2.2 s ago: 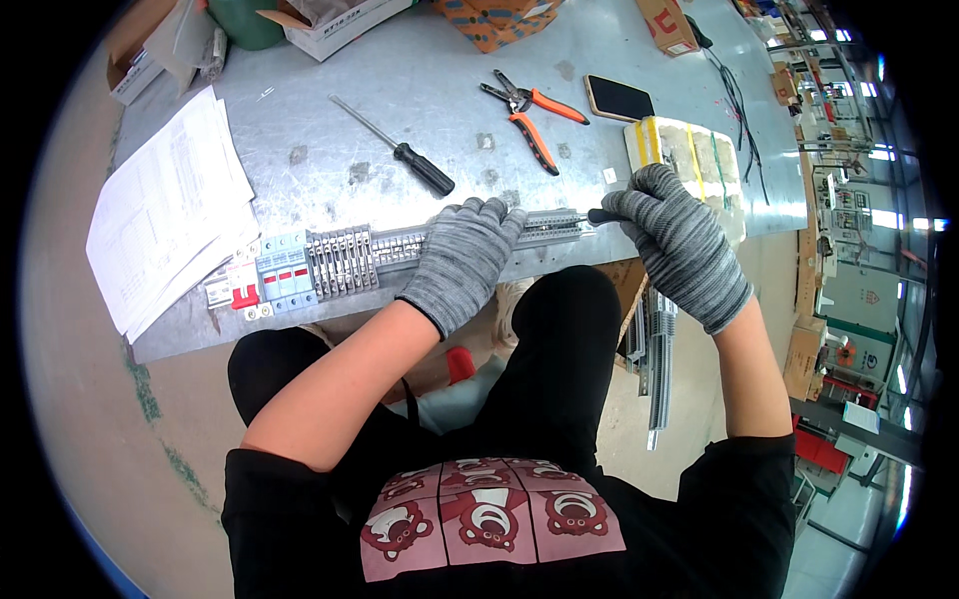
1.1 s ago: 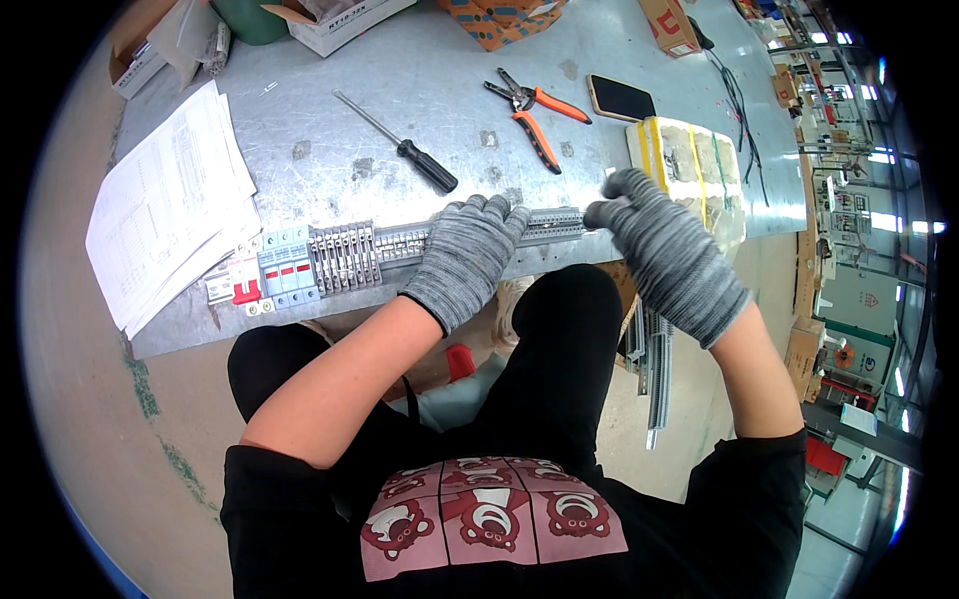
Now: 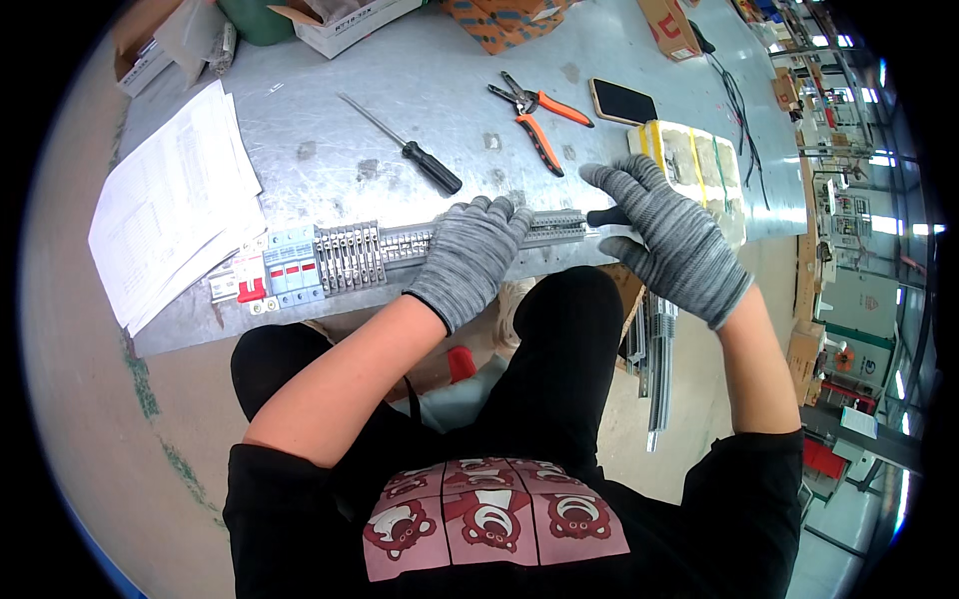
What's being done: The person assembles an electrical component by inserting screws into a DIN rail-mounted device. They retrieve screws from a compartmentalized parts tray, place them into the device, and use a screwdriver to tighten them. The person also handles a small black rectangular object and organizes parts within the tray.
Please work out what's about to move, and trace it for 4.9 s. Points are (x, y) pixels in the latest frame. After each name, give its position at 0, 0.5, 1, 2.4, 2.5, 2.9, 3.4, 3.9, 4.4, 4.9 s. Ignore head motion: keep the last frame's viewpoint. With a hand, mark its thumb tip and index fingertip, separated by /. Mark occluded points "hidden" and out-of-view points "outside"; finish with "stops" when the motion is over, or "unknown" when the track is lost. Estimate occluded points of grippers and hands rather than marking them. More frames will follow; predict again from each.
right hand: (610, 226)/(593, 184) (618, 223)/(602, 188) (620, 220)/(602, 188) (632, 233)/(626, 218) (631, 233)/(625, 217) (633, 234)/(620, 220) (628, 232)/(604, 217) (615, 230)/(616, 208) (618, 232)/(606, 201) (622, 230)/(612, 192)

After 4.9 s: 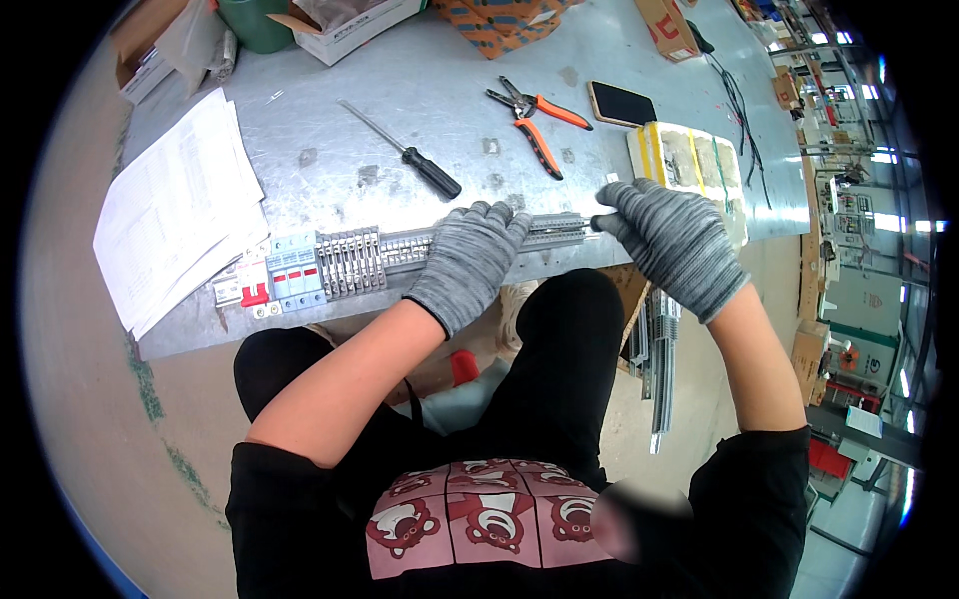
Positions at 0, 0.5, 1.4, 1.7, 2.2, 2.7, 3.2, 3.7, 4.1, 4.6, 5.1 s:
small dark-handled screwdriver: (599, 223) (600, 226) (611, 220) stops
right hand: (618, 231)/(607, 193) (632, 231)/(588, 177) (637, 233)/(609, 177) (628, 228)/(610, 181) (635, 233)/(618, 180) (642, 230)/(618, 173) (641, 232)/(619, 181) (631, 226)/(607, 182) (634, 233)/(612, 182) (638, 227)/(616, 186) (638, 234)/(629, 214)

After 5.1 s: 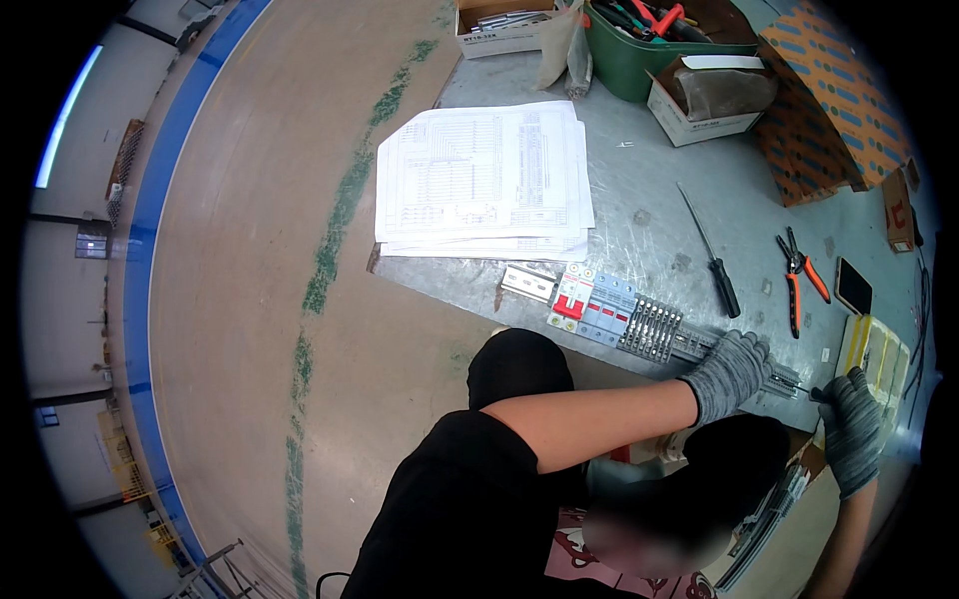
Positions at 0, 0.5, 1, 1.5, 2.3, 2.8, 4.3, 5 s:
right hand: (828, 410)/(832, 392) (833, 417)/(838, 382) (825, 405)/(833, 396) (820, 399)/(831, 401) (820, 409)/(825, 400) (818, 410)/(821, 400) (809, 394)/(812, 367) (796, 384)/(805, 355)

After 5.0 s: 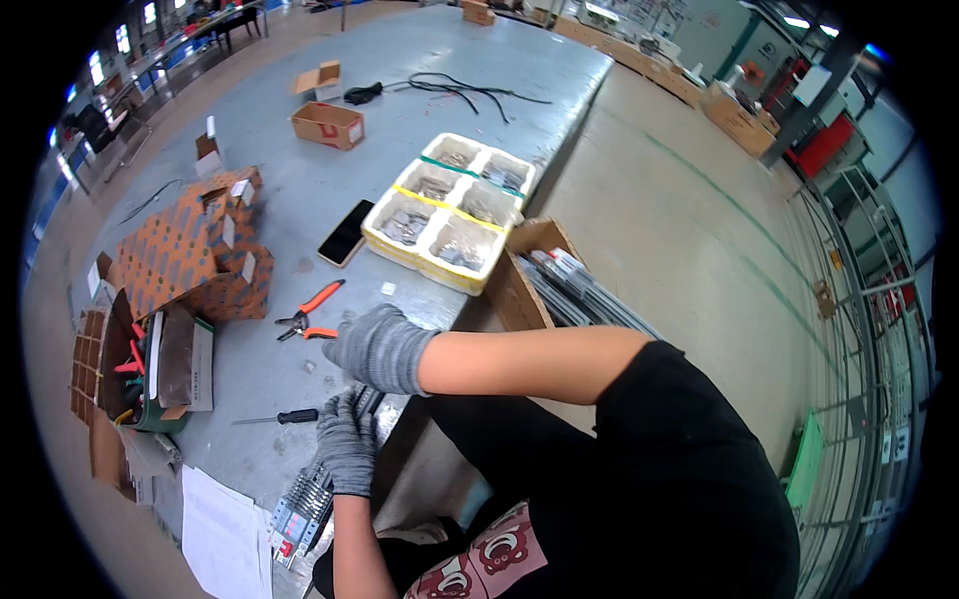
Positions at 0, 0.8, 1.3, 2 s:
right hand: (368, 372)/(346, 359) (391, 331)/(383, 331) (393, 340)/(388, 339) (397, 341)/(366, 338)

